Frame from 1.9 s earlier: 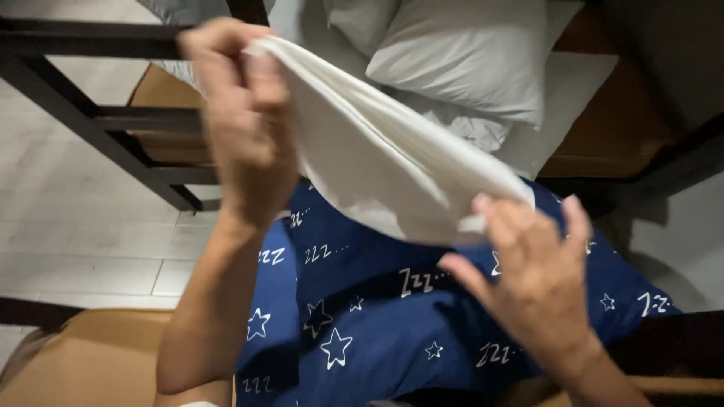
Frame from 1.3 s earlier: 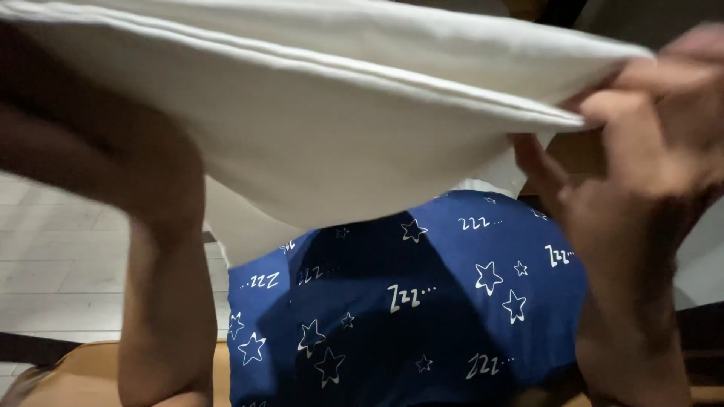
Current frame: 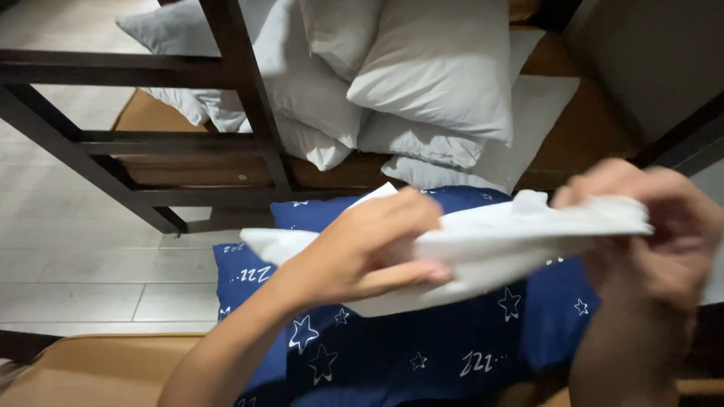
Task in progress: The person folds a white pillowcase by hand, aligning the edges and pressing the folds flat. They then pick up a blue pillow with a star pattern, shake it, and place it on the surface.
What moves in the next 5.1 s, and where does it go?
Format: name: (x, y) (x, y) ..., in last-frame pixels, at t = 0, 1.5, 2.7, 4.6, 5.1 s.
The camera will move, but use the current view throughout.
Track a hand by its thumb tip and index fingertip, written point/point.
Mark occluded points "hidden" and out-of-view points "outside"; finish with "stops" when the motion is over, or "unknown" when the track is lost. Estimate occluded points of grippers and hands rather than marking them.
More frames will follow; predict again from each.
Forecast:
white pillowcase: (475, 251) (467, 310) (419, 298) (412, 280) (418, 265)
left hand: (438, 274)/(429, 231) (315, 322)/(310, 306) (376, 239)/(362, 209) (298, 354)/(297, 334) (293, 318)/(297, 289)
right hand: (595, 236)/(592, 209) (677, 391)/(656, 364) (464, 371)/(452, 351) unknown

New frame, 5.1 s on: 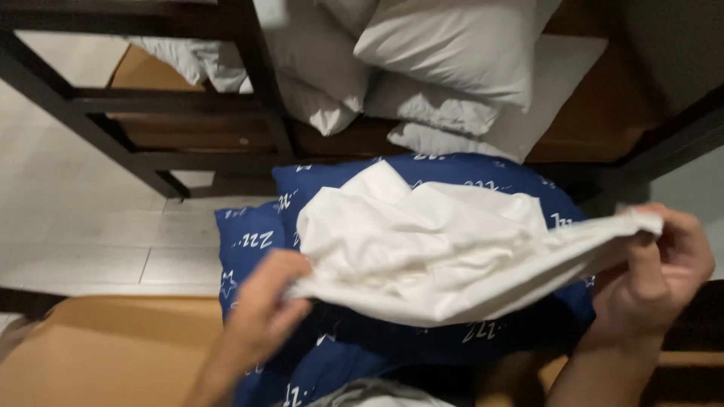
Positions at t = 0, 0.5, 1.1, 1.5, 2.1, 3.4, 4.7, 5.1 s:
white pillowcase: (436, 243) (464, 53) (453, 194) (438, 224) (432, 225) (424, 200) (413, 256) (413, 253)
left hand: (302, 295)/(306, 266) outside (318, 258)/(326, 241) (345, 304)/(331, 283) (297, 274)/(292, 264) (276, 222)/(276, 211) (292, 171)/(298, 181) (300, 166)/(306, 179)

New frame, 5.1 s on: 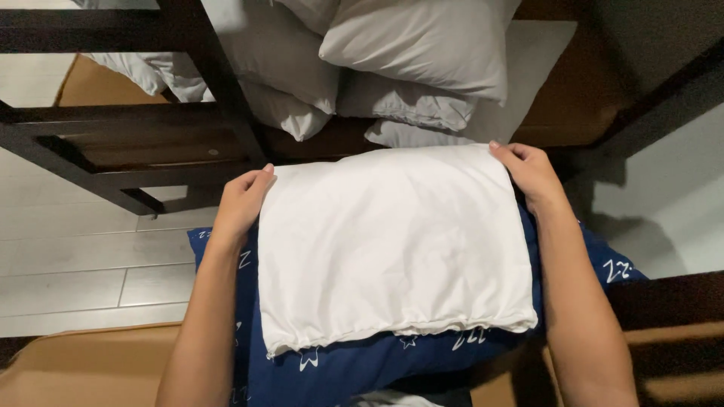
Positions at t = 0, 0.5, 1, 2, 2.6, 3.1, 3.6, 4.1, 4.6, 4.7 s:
white pillowcase: (394, 246) (388, 241) (390, 231) (378, 116) (397, 245) (394, 242) (390, 240) (395, 250) (394, 237) (396, 235)
left hand: (271, 168)/(279, 181) (245, 159)/(255, 157) (221, 141)/(232, 137) (18, 93)/(5, 40) (271, 192)/(249, 167) (301, 319)/(291, 303) (263, 355)/(263, 338) (274, 366)/(280, 346) (237, 359)/(234, 338) (239, 349)/(227, 318)
right hand: (492, 146)/(490, 158) (510, 131)/(500, 139) (546, 112)/(532, 119) outside (511, 175)/(517, 154) (535, 288)/(532, 272) (550, 312)/(543, 297) (536, 334)/(532, 316) (575, 309)/(582, 290) (585, 290)/(592, 262)

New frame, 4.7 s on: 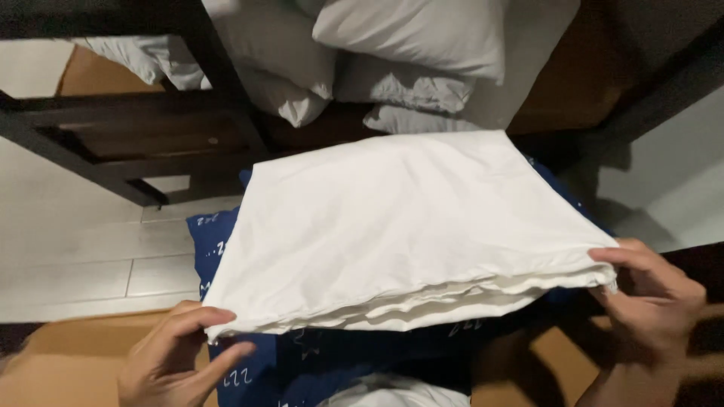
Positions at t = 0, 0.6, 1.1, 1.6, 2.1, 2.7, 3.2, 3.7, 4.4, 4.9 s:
white pillowcase: (396, 226) (391, 170) (395, 158) (398, 234) (399, 241) (397, 240) (395, 256) (388, 232) (396, 227) (389, 229)
left hand: (239, 341)/(226, 310) (178, 205)/(169, 191) (150, 206)/(150, 189) (226, 329)/(216, 305) (304, 371)/(282, 321) (256, 344)/(246, 332) (205, 357)/(204, 340) (271, 197)/(267, 206) (251, 262)/(247, 250) (255, 270)/(243, 267)
right hand: (589, 281)/(596, 253) (611, 150)/(599, 148) (684, 173)/(666, 165) (599, 271)/(595, 274) (591, 254)/(581, 255) (632, 261)/(614, 255) (615, 292)/(606, 279) (508, 171)/(508, 183) (494, 192)/(507, 165) (373, 260)/(366, 206)

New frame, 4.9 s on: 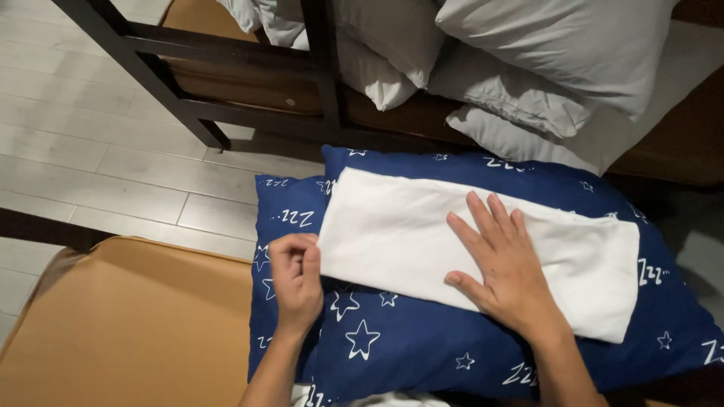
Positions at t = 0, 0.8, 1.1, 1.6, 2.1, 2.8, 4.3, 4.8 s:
white pillowcase: (469, 249) (478, 250) (482, 255) (468, 253) (474, 253) (500, 228) (480, 241) (481, 244)
left hand: (316, 249)/(305, 242) (455, 255)/(453, 203) (397, 220)/(383, 182) (363, 190)/(354, 185) (364, 187)/(352, 200) (325, 230)/(327, 219) (314, 263)/(318, 249) (458, 243)/(462, 201)
right hand: (443, 275)/(451, 217) (523, 251)/(548, 205) (583, 243)/(615, 218) (612, 238)/(617, 237) (627, 235)/(625, 223) (710, 292)/(719, 297) (650, 324)/(651, 296) (496, 241)/(502, 199)

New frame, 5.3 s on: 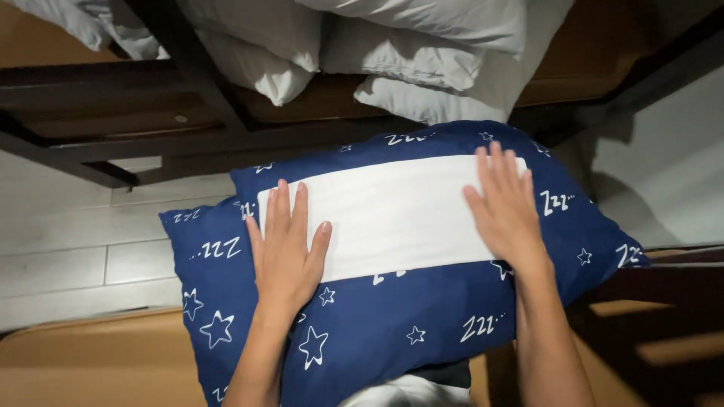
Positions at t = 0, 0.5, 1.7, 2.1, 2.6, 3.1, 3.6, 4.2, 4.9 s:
white pillowcase: (394, 217) (395, 213) (398, 227) (391, 219) (385, 227) (384, 217) (396, 216) (402, 229) (399, 215)
left hand: (327, 225)/(298, 187) (273, 210)/(256, 189) (258, 230)/(243, 216) (256, 269)/(257, 256) (236, 275)/(253, 277) (234, 281)/(244, 280) (217, 263)/(221, 259) (255, 271)/(233, 253) (296, 210)/(277, 179)
right hand: (465, 192)/(482, 153) (509, 169)/(534, 154) (531, 168)/(550, 146) (333, 309)/(313, 250) (285, 287)/(259, 271) (450, 257)/(423, 231) (580, 206)/(569, 177) (547, 225)/(544, 194) (501, 179)/(510, 150)

